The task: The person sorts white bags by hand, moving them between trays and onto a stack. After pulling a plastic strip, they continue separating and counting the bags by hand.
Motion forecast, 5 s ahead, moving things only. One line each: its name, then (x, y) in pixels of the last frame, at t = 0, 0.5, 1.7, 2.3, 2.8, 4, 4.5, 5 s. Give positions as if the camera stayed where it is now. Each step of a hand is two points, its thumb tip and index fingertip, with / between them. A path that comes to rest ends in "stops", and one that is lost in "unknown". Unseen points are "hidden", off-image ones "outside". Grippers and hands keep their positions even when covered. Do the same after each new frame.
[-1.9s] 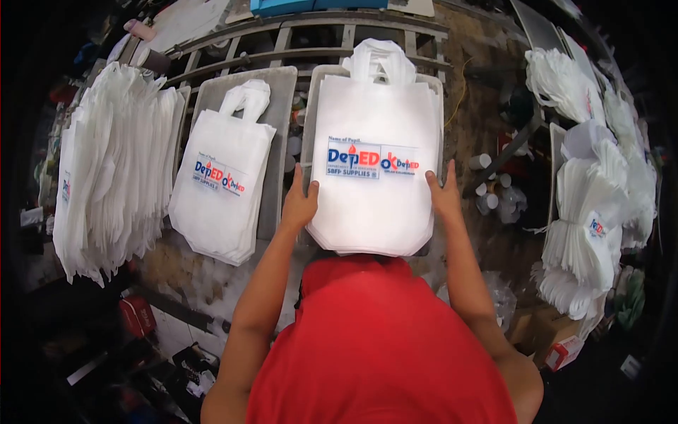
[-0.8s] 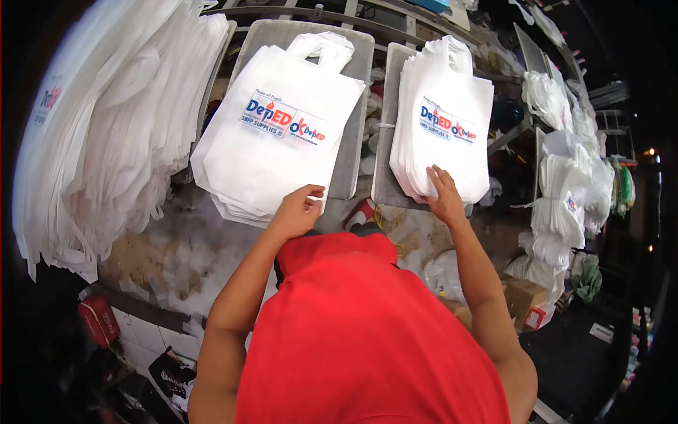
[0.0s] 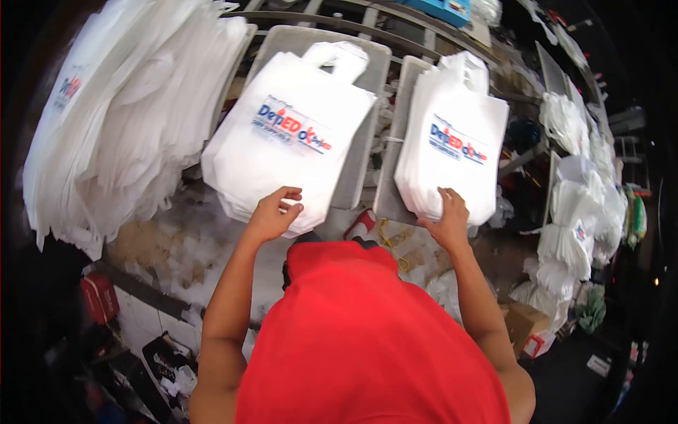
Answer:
stack of white printed tote bags: (288, 140) (288, 140) (286, 134) (282, 113) (259, 84) (283, 106) (292, 110) (292, 125)
left hand: (299, 205)/(298, 190) (287, 218)/(294, 181) (260, 180)/(264, 173) (217, 139)/(222, 127) (172, 123)/(171, 111) (231, 157)/(243, 144) (255, 157)/(261, 137) (258, 158)/(261, 147)
right hand: (424, 215)/(439, 189) (320, 193)/(339, 183) (305, 175)/(306, 163) (295, 175)/(288, 153) (334, 78)/(342, 79) (314, 137)/(330, 113) (307, 213)/(301, 182) (312, 200)/(306, 191)

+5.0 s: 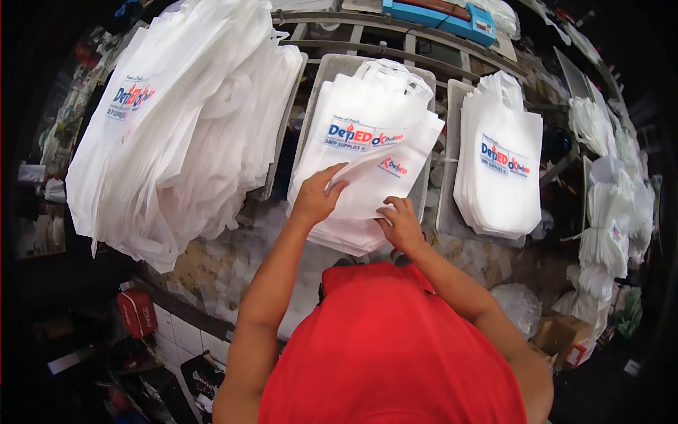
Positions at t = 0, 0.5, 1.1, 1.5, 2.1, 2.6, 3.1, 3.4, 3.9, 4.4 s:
left hand: (340, 177)/(341, 167) (344, 187)/(343, 178) (322, 180)/(329, 166) (320, 176)/(328, 161) (338, 200)/(346, 184) (328, 189)/(337, 177) (333, 199)/(341, 187) (334, 192)/(338, 180) (334, 199)/(342, 186) (331, 193)/(340, 179)
right hand: (384, 218)/(379, 210) (386, 206)/(384, 201) (375, 218)/(373, 210) (380, 216)/(385, 199) (378, 195)/(383, 189) (383, 233)/(370, 212) (379, 214)/(378, 206) (382, 216)/(390, 200) (384, 218)/(381, 214) (382, 238)/(373, 227)

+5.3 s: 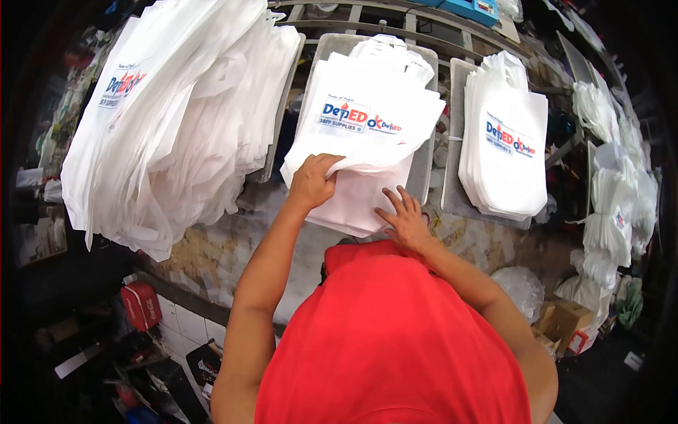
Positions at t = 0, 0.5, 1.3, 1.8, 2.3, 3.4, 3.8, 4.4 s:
left hand: (331, 172)/(342, 155) (336, 180)/(346, 165) (345, 191)/(350, 173) (317, 156)/(329, 141) (315, 166)/(328, 145) (318, 168)/(326, 154) (342, 194)/(342, 165) (317, 157)/(291, 140)
right hand: (387, 224)/(380, 209) (389, 207)/(391, 206) (401, 183)/(401, 181) (394, 208)/(387, 199) (395, 223)/(392, 217) (391, 184)/(392, 181) (396, 156)/(395, 156) (387, 132)/(399, 109)

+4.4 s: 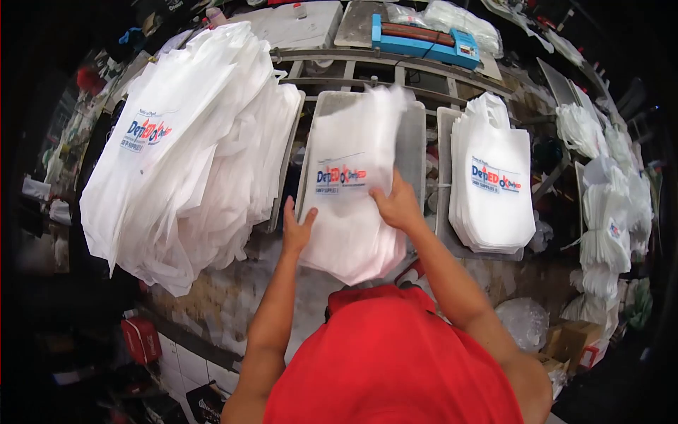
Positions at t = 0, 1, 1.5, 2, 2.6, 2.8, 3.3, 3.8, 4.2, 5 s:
stack of white printed tote bags: (353, 189) (374, 207) (390, 144) (395, 181) (614, 283) (545, 182) (499, 183) (499, 176) (492, 174) (492, 174)
bunch of white printed tote bags: (146, 135) (146, 135) (146, 135) (146, 135) (146, 135) (146, 135) (146, 135) (146, 135) (146, 135) (119, 155)
left hand: (318, 210)/(295, 195) (340, 196)/(337, 189) (323, 173)/(319, 149) (336, 176)/(336, 164) (618, 224)/(639, 195) (542, 135)/(531, 117) (472, 175)/(458, 163) (466, 173)/(454, 160) (271, 240)/(248, 185) (102, 244)/(92, 229)
right hand: (378, 187)/(389, 166) (404, 189)/(406, 185) (453, 174)/(455, 152) (433, 207)/(438, 190) (599, 217)/(597, 205) (573, 174)/(571, 171) (523, 184)/(528, 179) (528, 176)/(537, 169) (411, 143)/(415, 121) (186, 77)/(182, 70)

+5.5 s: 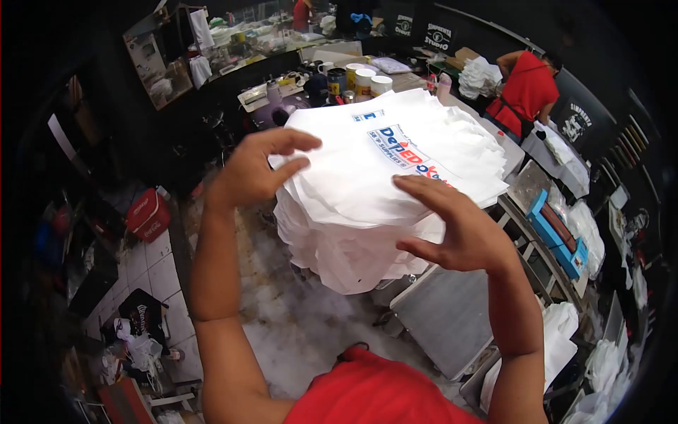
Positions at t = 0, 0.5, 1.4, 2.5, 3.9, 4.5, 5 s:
bunch of white printed tote bags: (397, 157) (385, 154) (409, 98) (390, 111) (389, 125) (393, 132) (382, 122)
left hand: (304, 156)/(315, 136) (323, 183)/(326, 174) (334, 81)/(337, 74) (334, 87)/(335, 81) (331, 111)/(336, 104) (335, 107)/(344, 98) (324, 109)/(334, 99)
right hand: (407, 229)/(401, 183) (424, 231)/(425, 175) (408, 215)/(396, 196) (378, 199)/(385, 194) (401, 178)/(397, 173) (366, 218)/(356, 197) (382, 185)/(393, 184)

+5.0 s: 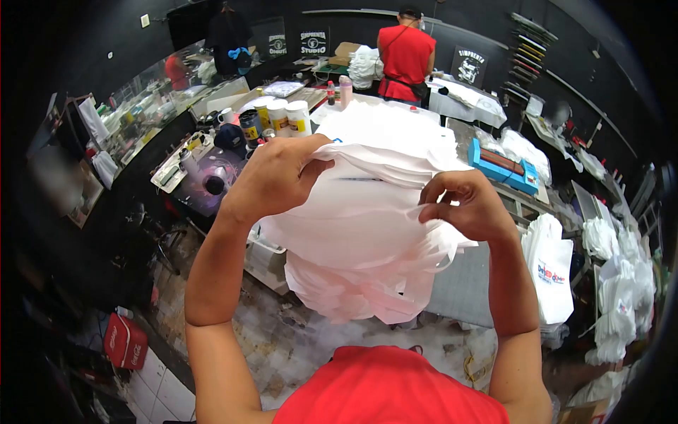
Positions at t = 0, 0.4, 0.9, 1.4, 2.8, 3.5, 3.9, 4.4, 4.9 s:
bunch of white printed tote bags: (381, 154) (380, 153) (381, 155) (378, 135) (396, 155) (409, 155) (390, 158) (407, 143) (386, 209)
left hand: (324, 161)/(329, 146) (332, 180)/(333, 165) (329, 177)/(337, 162) (314, 139)/(316, 131) (350, 165)/(350, 149) (343, 162)/(345, 151) (332, 166)/(331, 151) (340, 155)/(333, 147) (374, 289)/(389, 268)
right hand: (421, 214)/(429, 208) (433, 177)/(437, 172) (423, 205)/(427, 199) (432, 227)/(420, 212) (409, 210)/(400, 205) (422, 230)/(421, 226) (434, 200)/(430, 196) (486, 183)/(434, 203) (454, 177)/(448, 181)

